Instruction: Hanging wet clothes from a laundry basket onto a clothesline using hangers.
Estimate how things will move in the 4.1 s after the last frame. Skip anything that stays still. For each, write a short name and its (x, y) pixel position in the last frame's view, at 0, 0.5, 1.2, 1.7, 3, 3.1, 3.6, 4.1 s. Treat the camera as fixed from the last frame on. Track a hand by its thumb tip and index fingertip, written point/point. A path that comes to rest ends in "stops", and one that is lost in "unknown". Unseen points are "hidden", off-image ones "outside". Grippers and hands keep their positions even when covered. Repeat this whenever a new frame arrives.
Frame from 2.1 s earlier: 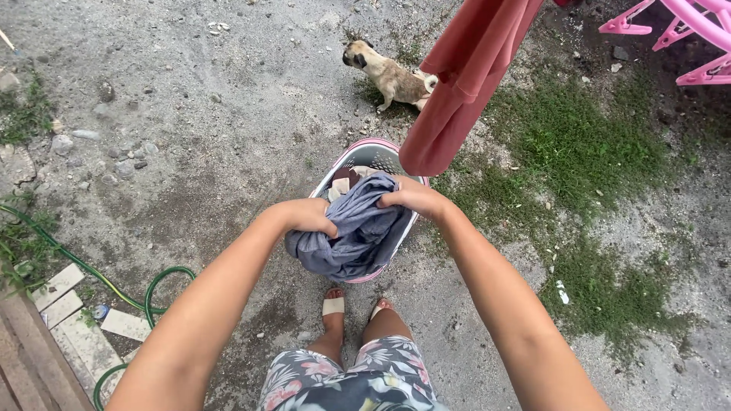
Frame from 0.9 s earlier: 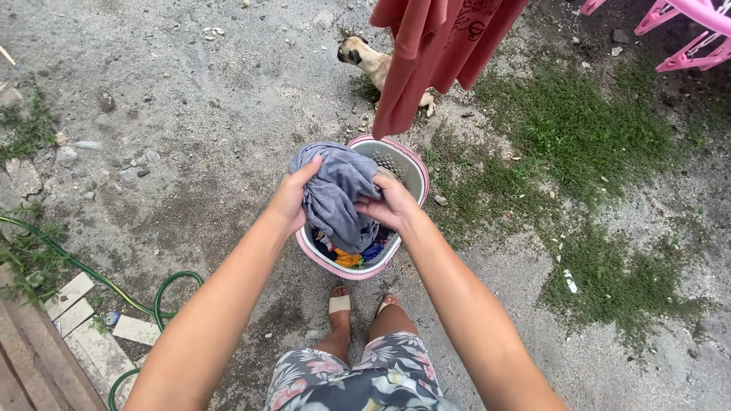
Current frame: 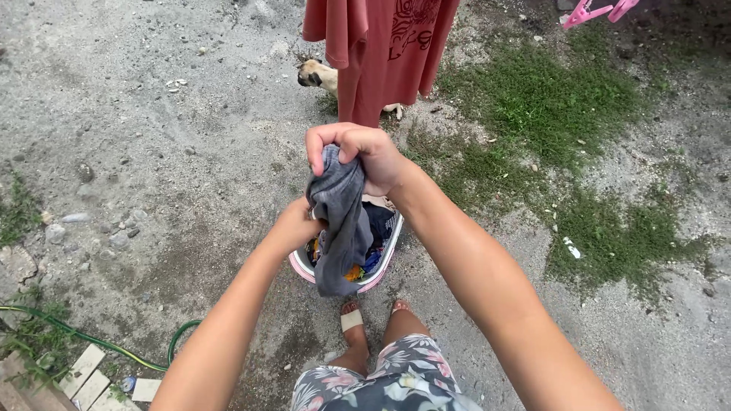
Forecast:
gray T-shirt: (340, 223) (367, 195) (324, 231) (330, 224) (330, 244) (331, 243) (328, 239) (335, 245)
left hand: (327, 223)/(331, 196) (333, 209)/(325, 200) (327, 182)/(320, 176) (313, 171)/(311, 162) (321, 234)/(325, 229) (325, 229)/(331, 228) (304, 223)/(301, 216) (329, 237)/(336, 238)
right hand: (345, 155)/(322, 167) (433, 105)/(408, 103) (339, 229)/(335, 220) (351, 243)/(359, 241) (346, 238)/(341, 205) (357, 215)/(351, 200) (358, 228)/(329, 210) (370, 211)/(363, 202)

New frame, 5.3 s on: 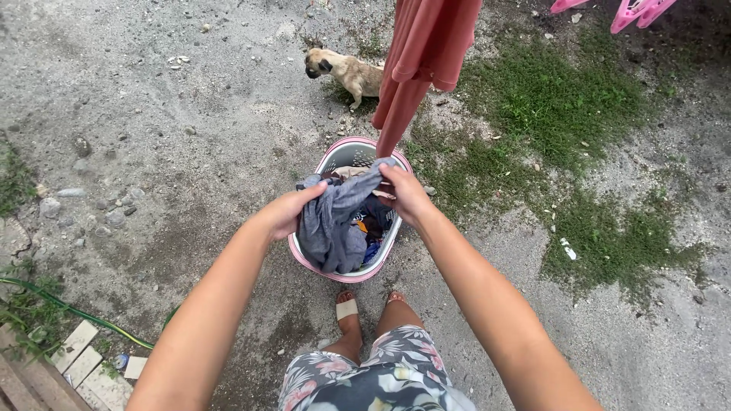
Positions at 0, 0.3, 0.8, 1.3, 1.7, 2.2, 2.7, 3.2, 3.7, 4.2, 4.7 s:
gray T-shirt: (335, 219) (344, 205) (337, 239) (345, 227) (350, 212) (390, 196) (438, 164) (427, 147) (449, 148) (432, 151) (425, 139)
left hand: (327, 188)/(340, 202) (272, 166)/(276, 179) (349, 203)/(346, 209) (335, 193)/(318, 197) (309, 193)/(305, 182) (317, 139)/(318, 142) (473, 40)/(476, 57) outside/(489, 5) outside outside outside
right hand: (383, 165)/(376, 171) (464, 150)/(457, 156) (375, 187)/(368, 185) (373, 205)/(377, 201) (428, 157)/(438, 154) (498, 140)/(494, 137) (561, 142)/(559, 133) outside outside outside outside

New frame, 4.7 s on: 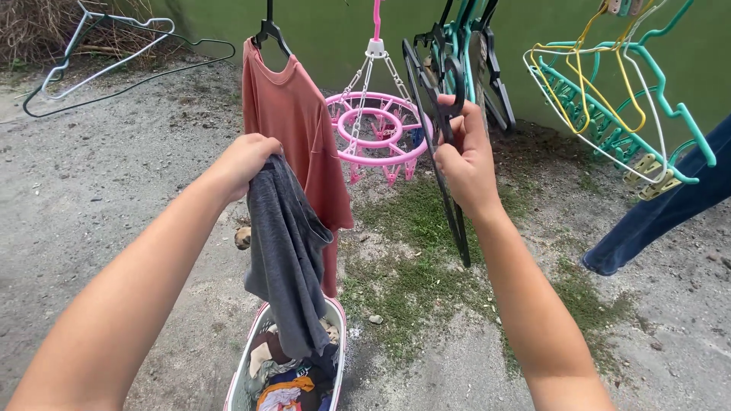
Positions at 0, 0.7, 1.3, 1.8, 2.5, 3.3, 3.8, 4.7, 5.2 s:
gray T-shirt: (286, 251) (287, 287) (316, 285) (314, 282) (316, 277) (299, 293) (290, 263) (337, 164) (332, 187)
black plastic hanger: (441, 143) (348, 228) (347, 210) (346, 200) (324, 196) (286, 204) (286, 146) (337, 31) (338, 50)
pink round clip hanger: (372, 127) (372, 127) (372, 127) (372, 127) (372, 127) (372, 127) (375, 122) (426, 128) (422, 129)
left hand: (277, 147)/(281, 153) (295, 195)/(294, 194) (295, 207)/(292, 201) (291, 208)/(273, 207) (280, 241)/(276, 226) (288, 230)/(292, 240) (288, 171)/(280, 183) (334, 56)/(325, 62) (337, 73)/(327, 80)
right hand: (439, 148)/(444, 100) (345, 185)/(342, 195) (383, 173)/(383, 177) (366, 154)/(369, 154) (333, 152)/(340, 155) (291, 184)/(301, 181) (364, 162)/(348, 143) (381, 143)/(379, 125) (377, 148)/(373, 129)

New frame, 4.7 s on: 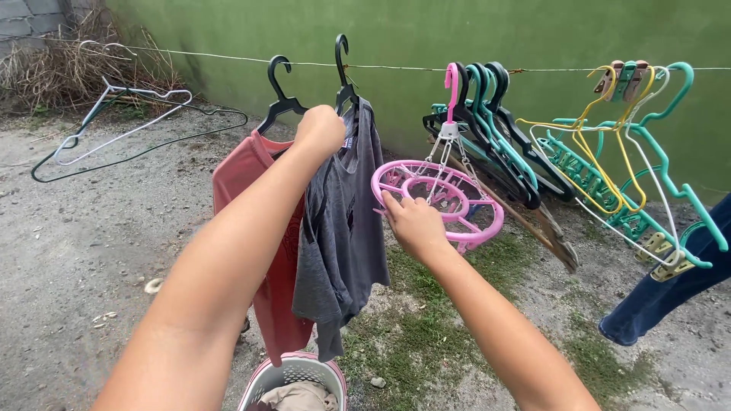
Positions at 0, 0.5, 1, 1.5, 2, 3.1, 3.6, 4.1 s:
gray T-shirt: (340, 228) (334, 248) (330, 238) (282, 258) stops
black plastic hanger: (345, 100) (345, 116) (339, 120) (330, 137) hidden hidden hidden hidden
pink round clip hanger: (436, 200) (432, 199) (429, 203) (392, 193) stops
left hand: (342, 122)/(332, 127) (343, 135)/(333, 141) (342, 168)/(325, 154) (306, 225)/(288, 216) outside outside outside outside
right hand: (388, 212)/(386, 192) (383, 216)/(379, 195) (378, 227)/(377, 206) (350, 287)/(345, 255) outside/(330, 401) outside outside (202, 361)/(197, 356)

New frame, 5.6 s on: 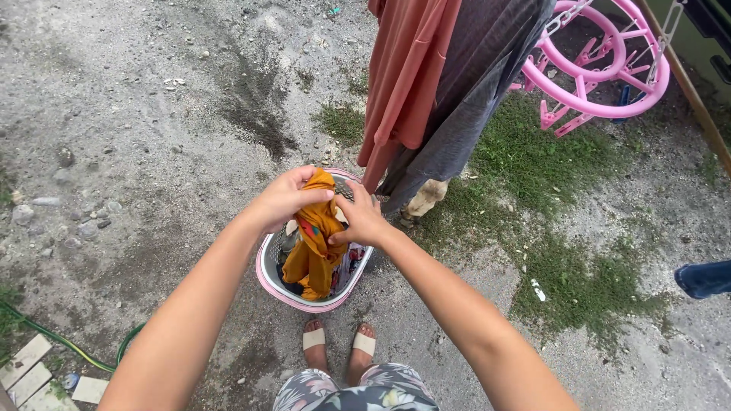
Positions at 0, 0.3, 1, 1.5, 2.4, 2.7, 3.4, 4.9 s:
mustard, navy and lavender garment: (314, 234) (313, 241) (323, 228) (313, 245) (326, 247) (330, 250) (328, 242) (335, 234)
left hand: (325, 188)/(327, 181) (292, 235)/(279, 193) (312, 218)/(293, 207) (290, 227)/(291, 223) (268, 219)/(270, 215) (303, 234)/(301, 233) (307, 231)/(306, 222) (314, 207)/(291, 198)
right hand: (337, 245)/(335, 190) (360, 198)/(360, 186) (358, 202)/(358, 204) (321, 208)/(311, 205) (363, 234)/(353, 219) (372, 252)/(375, 241) (335, 232)/(332, 198) (359, 211)/(334, 205)

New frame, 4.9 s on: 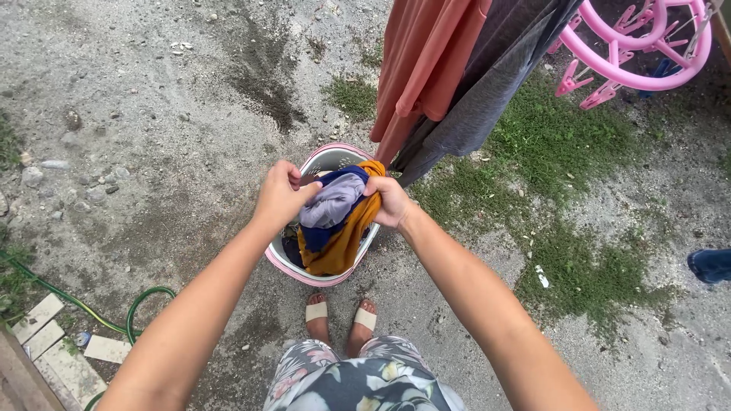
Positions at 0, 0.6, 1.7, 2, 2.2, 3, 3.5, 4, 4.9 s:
mustard, navy and lavender garment: (339, 215) (345, 210) (344, 202) (336, 202) (333, 191) (311, 202) (328, 191) (328, 180) (343, 204)
left hand: (318, 186)/(296, 175) (334, 219)/(340, 198) (294, 133)/(308, 124) (297, 137)/(321, 130) (283, 113)/(314, 104) (266, 128)/(290, 120) (260, 143)/(295, 136) (241, 114)/(268, 106) (297, 152)/(299, 152)
right hand: (364, 192)/(339, 185) (369, 174)/(343, 164) (387, 221)/(400, 215) (345, 199)/(345, 196) (342, 188)/(343, 181) (330, 222)/(326, 224) (356, 185)/(370, 167) (370, 177)/(369, 166) (375, 146)/(364, 158)

